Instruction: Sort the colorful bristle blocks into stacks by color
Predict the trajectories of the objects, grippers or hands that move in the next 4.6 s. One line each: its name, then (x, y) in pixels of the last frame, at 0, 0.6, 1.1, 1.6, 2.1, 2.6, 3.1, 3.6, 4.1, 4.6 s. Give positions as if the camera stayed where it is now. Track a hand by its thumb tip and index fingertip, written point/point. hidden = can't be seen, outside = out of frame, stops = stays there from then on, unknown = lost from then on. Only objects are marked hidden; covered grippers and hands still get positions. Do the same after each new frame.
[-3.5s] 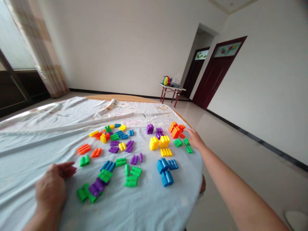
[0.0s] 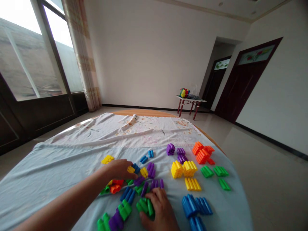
small blue block: (151, 153) (151, 153) (151, 153) (151, 153) (151, 153) (151, 153) (145, 162) hidden hidden hidden
pile of mixed colorful blocks: (126, 183) (125, 183) (122, 184) (122, 186) (123, 186) (123, 186) (123, 186) (124, 189) (129, 188) (132, 205)
left hand: (137, 174)/(133, 166) (154, 162)/(152, 158) (119, 157)/(119, 153) (116, 166)/(115, 171) (99, 161)/(99, 155) (89, 167)/(86, 163) (83, 175)/(84, 169) (89, 177)/(83, 170) (92, 177)/(82, 170) (91, 175)/(83, 168)
right hand: (145, 214)/(144, 199) (148, 213)/(144, 199) (146, 211)/(145, 200) (146, 211)/(145, 199) (147, 211)/(145, 199) (148, 209)/(146, 197) (144, 164)/(146, 157) (125, 174)/(133, 174) (90, 203)/(98, 183) (118, 227)/(122, 205)

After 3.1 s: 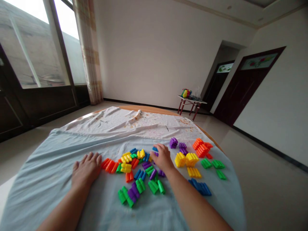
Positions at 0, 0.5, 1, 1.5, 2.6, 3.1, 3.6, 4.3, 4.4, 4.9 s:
yellow bristle block: hidden hidden hidden hidden (159, 163) (159, 163) (159, 163) (154, 169) (154, 173) (179, 168)
pile of mixed colorful blocks: (135, 169) (136, 171) (139, 171) (145, 183) (154, 179) stops
left hand: (100, 157)/(98, 154) (104, 160)/(97, 154) (107, 160)/(97, 154) (106, 159)/(97, 153) (118, 164)/(114, 159) stops
right hand: (153, 152)/(155, 146) (138, 158)/(144, 160) (109, 179)/(113, 165) (136, 196)/(137, 181) unknown

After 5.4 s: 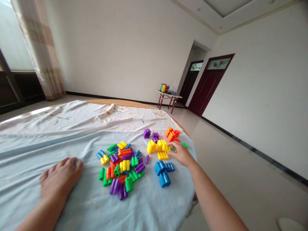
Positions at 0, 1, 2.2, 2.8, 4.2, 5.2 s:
yellow bristle block: (169, 148) (168, 155) (163, 141) stops
yellow three-prong block: (125, 166) (125, 166) (125, 166) (125, 166) (114, 176) (115, 187)
right hand: (168, 154)/(166, 147) (168, 157)/(165, 155) (164, 146)/(162, 139) (163, 145)/(160, 137) (109, 184)/(110, 171) (114, 196)/(110, 179)

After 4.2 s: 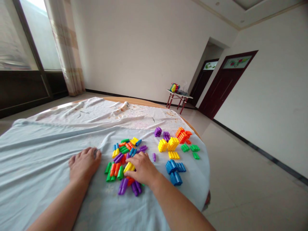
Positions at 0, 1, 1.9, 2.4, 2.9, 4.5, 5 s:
yellow three-prong block: (129, 168) (131, 177) (167, 151) (166, 154) (165, 155) stops
left hand: (99, 151)/(97, 150) (99, 152)/(97, 150) (100, 151)/(96, 150) (100, 151)/(96, 150) (100, 151)/(96, 150) (98, 151)/(97, 150) (84, 141)/(93, 140)
right hand: (124, 174)/(126, 163) (129, 186)/(126, 170) (170, 156)/(163, 149) (170, 152)/(164, 149) (170, 156)/(163, 154) (139, 168)/(143, 157) (140, 168)/(143, 158)

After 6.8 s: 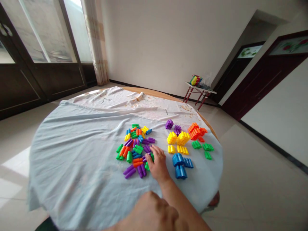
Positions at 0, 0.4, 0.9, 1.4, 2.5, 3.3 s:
purple two-prong block: (146, 158) (147, 158) (148, 158) (149, 157) (158, 146) (183, 128)
right hand: (148, 155)/(150, 148) (147, 156)/(149, 147) (144, 157)/(146, 146) (143, 157)/(143, 158) (160, 152)/(159, 146) (185, 130)/(182, 128)

